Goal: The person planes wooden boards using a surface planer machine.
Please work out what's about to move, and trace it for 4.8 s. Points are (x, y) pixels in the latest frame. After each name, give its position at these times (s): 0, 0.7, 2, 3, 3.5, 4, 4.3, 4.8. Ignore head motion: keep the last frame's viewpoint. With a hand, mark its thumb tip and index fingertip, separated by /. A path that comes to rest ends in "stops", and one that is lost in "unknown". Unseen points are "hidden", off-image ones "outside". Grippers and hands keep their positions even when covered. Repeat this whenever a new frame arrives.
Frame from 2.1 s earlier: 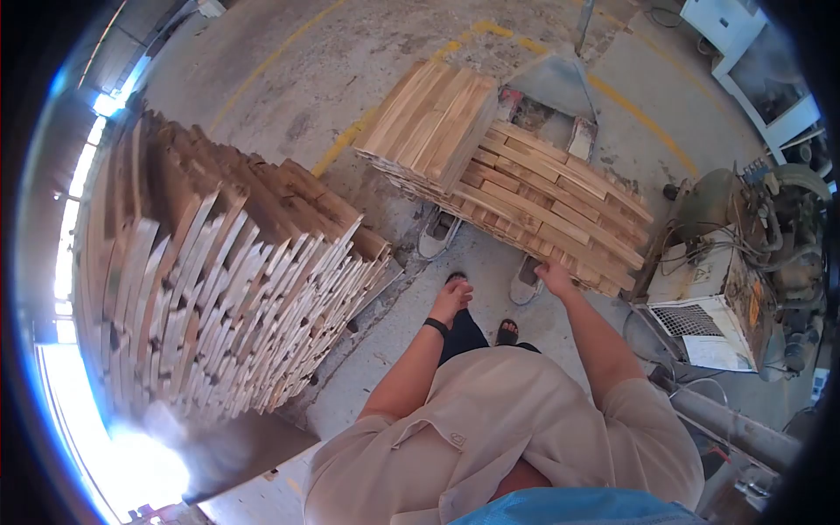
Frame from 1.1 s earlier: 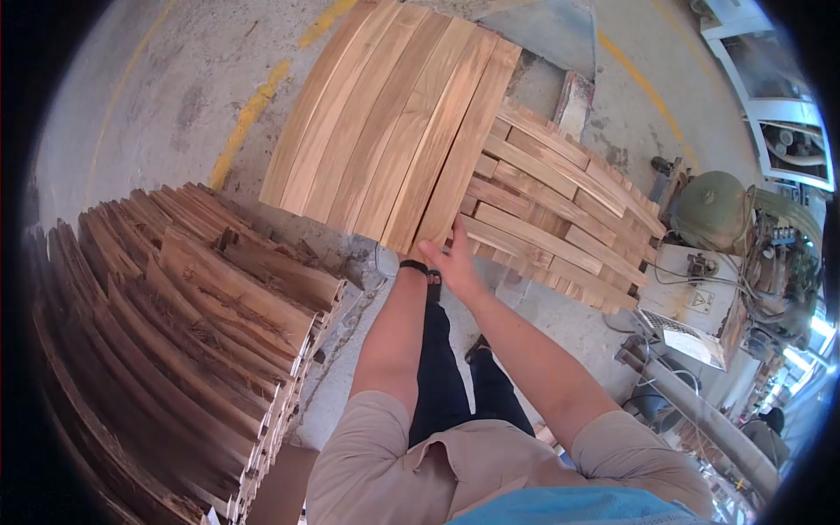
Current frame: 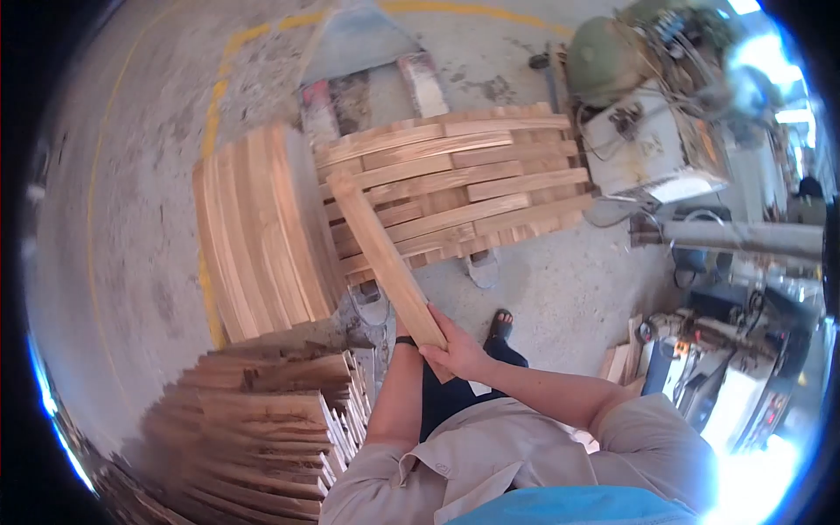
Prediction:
bundle of light wooden boards: (391, 276) (630, 350) (715, 432) (708, 441) (712, 434) stops
left hand: (401, 292)/(417, 291) (576, 331)/(578, 341) (695, 407)/(684, 408) (691, 430)/(690, 422) (698, 419)/(696, 414) (698, 396)/(695, 390) (687, 407)/(685, 404) (678, 417)/(675, 415)
right hand: (424, 348)/(436, 303) (611, 438)/(629, 399) (700, 448)/(697, 446) (677, 446)/(684, 444) (686, 431)/(694, 431) (689, 422)/(697, 423) (692, 420)/(698, 420) (688, 427)/(694, 428)

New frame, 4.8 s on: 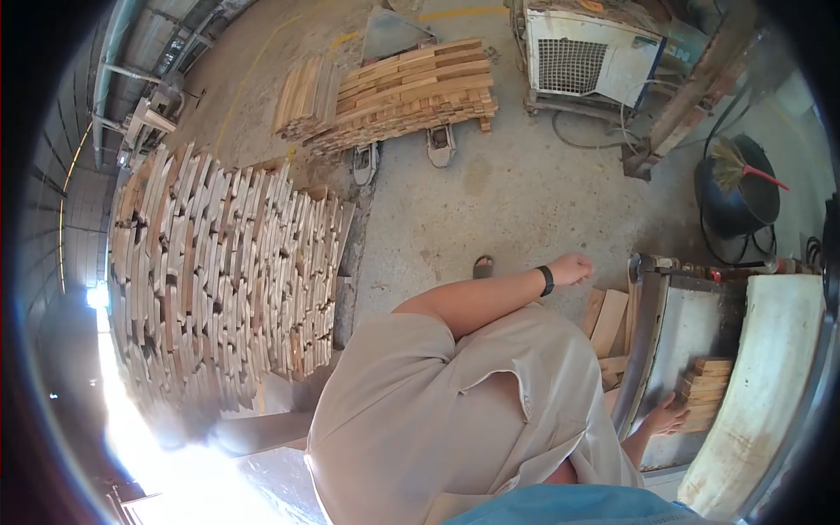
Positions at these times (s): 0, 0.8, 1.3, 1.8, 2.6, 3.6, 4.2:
bundle of light wooden boards: (706, 391) (683, 370) hidden hidden hidden hidden hidden
bundle of light wooden boards: hidden hidden hidden (303, 73) (294, 73) (291, 56) (300, 28)
left hand: (591, 269)/(591, 272) (420, 187)/(429, 189) (367, 159)/(375, 163) (334, 118)/(344, 123) (319, 136)/(328, 130) unknown
right hand: (674, 393)/(689, 404) (515, 247)/(519, 244) (514, 230)/(516, 232) (412, 87)/(415, 87) (303, 108)/(318, 96) (320, 103)/(332, 93) (319, 85)/(338, 79)

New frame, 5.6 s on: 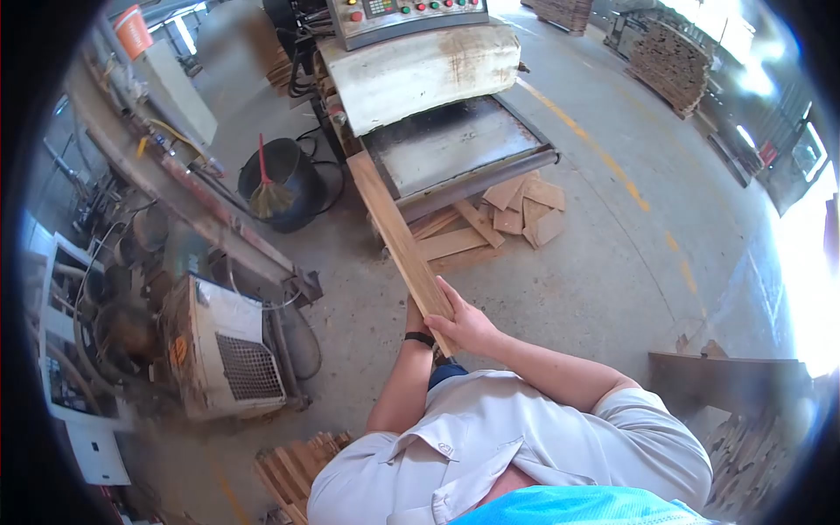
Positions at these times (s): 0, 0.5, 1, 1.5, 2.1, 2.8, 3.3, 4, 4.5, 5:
bundle of light wooden boards: (400, 249) (431, 147) (466, 114) (469, 103) (451, 94) (447, 92) (444, 90) (448, 122) hidden hidden
left hand: (414, 284)/(433, 280) (422, 207)/(436, 216) (451, 171)/(429, 181) (465, 187)/(450, 183) (453, 151)/(445, 152) (430, 150)/(425, 154) (425, 215)/(421, 224) (419, 382)/(415, 382) (440, 485)/(437, 482) outside
right hand: (428, 322)/(444, 278) (459, 182)/(460, 183) (503, 165)/(488, 176) (492, 178)/(488, 154) (470, 159)/(463, 137) unknown

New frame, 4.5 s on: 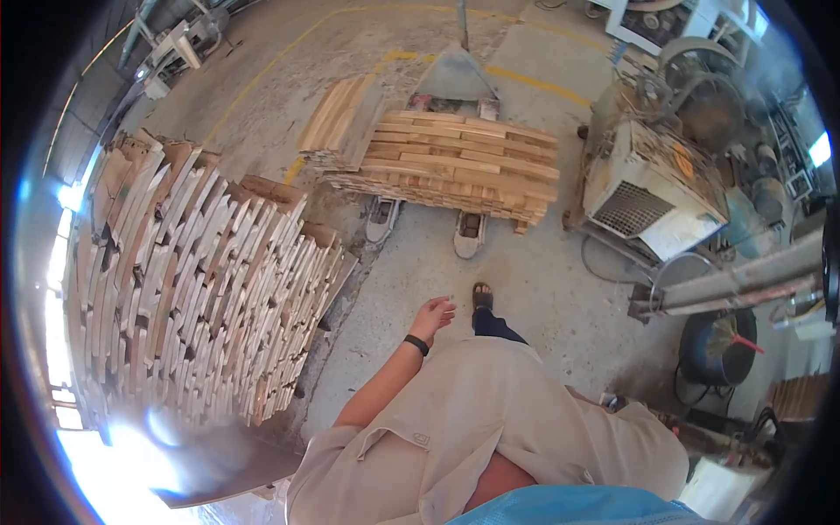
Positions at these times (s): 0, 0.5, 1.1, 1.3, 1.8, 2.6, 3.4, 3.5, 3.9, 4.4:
bundle of light wooden boards: (354, 118) (354, 118) (354, 118) (354, 118) (357, 118) (372, 133) (397, 122) (411, 123) (510, 173) (619, 401)
left hand: (447, 301)/(449, 297) (421, 206)/(423, 209) (344, 178)/(351, 184) (339, 175)/(348, 177) (344, 172)/(357, 164) (377, 168)/(385, 177) (404, 191)/(409, 201) (421, 180)/(424, 191) (494, 224)/(493, 240) (582, 378)/(572, 394)
right hand: (545, 398)/(546, 390) (514, 189)/(515, 186) (410, 179)/(415, 179) (359, 151)/(366, 147) (334, 142)/(350, 135) (362, 149)/(378, 136) (378, 127)/(403, 122) (387, 127)/(414, 125) (446, 191)/(496, 194) (543, 394)/(573, 427)

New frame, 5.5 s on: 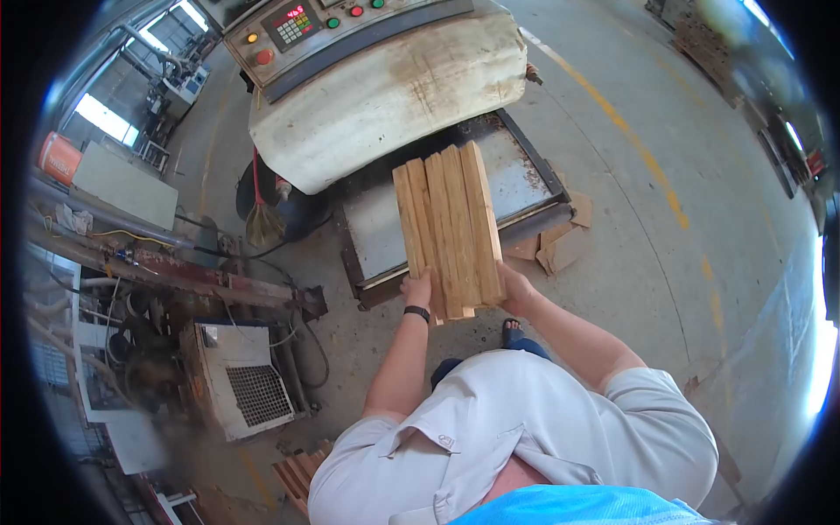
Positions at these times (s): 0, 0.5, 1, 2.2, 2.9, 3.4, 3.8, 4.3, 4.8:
bundle of light wooden boards: (448, 230) (459, 214) (447, 208) (426, 156) (417, 157) (407, 167) (407, 167) hidden hidden
left hand: (430, 269)/(413, 275) (458, 286)/(428, 265) (473, 305)/(468, 262) (436, 205)/(426, 170) (423, 321)/(407, 317) (414, 413)/(401, 412) (410, 486)/(401, 486) (386, 520)/(387, 522) outside
right hand: (498, 263)/(481, 264) (512, 242)/(520, 238) (481, 295)/(476, 254) unknown

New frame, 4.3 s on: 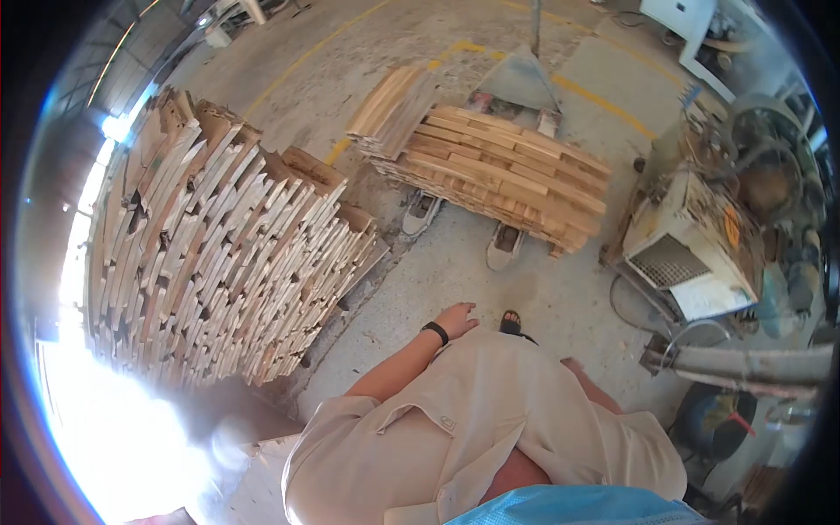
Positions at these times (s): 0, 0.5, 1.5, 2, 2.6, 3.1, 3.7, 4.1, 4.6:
bundle of light wooden boards: (406, 113) (406, 113) (410, 124) (415, 114) (414, 110) (424, 128) (421, 130) (429, 122) (495, 159)
left hand: (476, 323)/(472, 305) (434, 217)/(436, 222) (361, 163)/(371, 163) (369, 157)/(379, 154) (397, 163)/(406, 162) (415, 174)/(429, 181) (421, 165)/(436, 171) (429, 164)/(443, 173) (489, 195)/(492, 214)
right hand: (557, 372)/(556, 367) (539, 226)/(544, 222) (464, 196)/(468, 198) (445, 170)/(448, 171) (399, 126)/(410, 120) (414, 142)/(427, 141) (410, 146)/(427, 142) (415, 138)/(438, 134) (443, 169)/(484, 176)

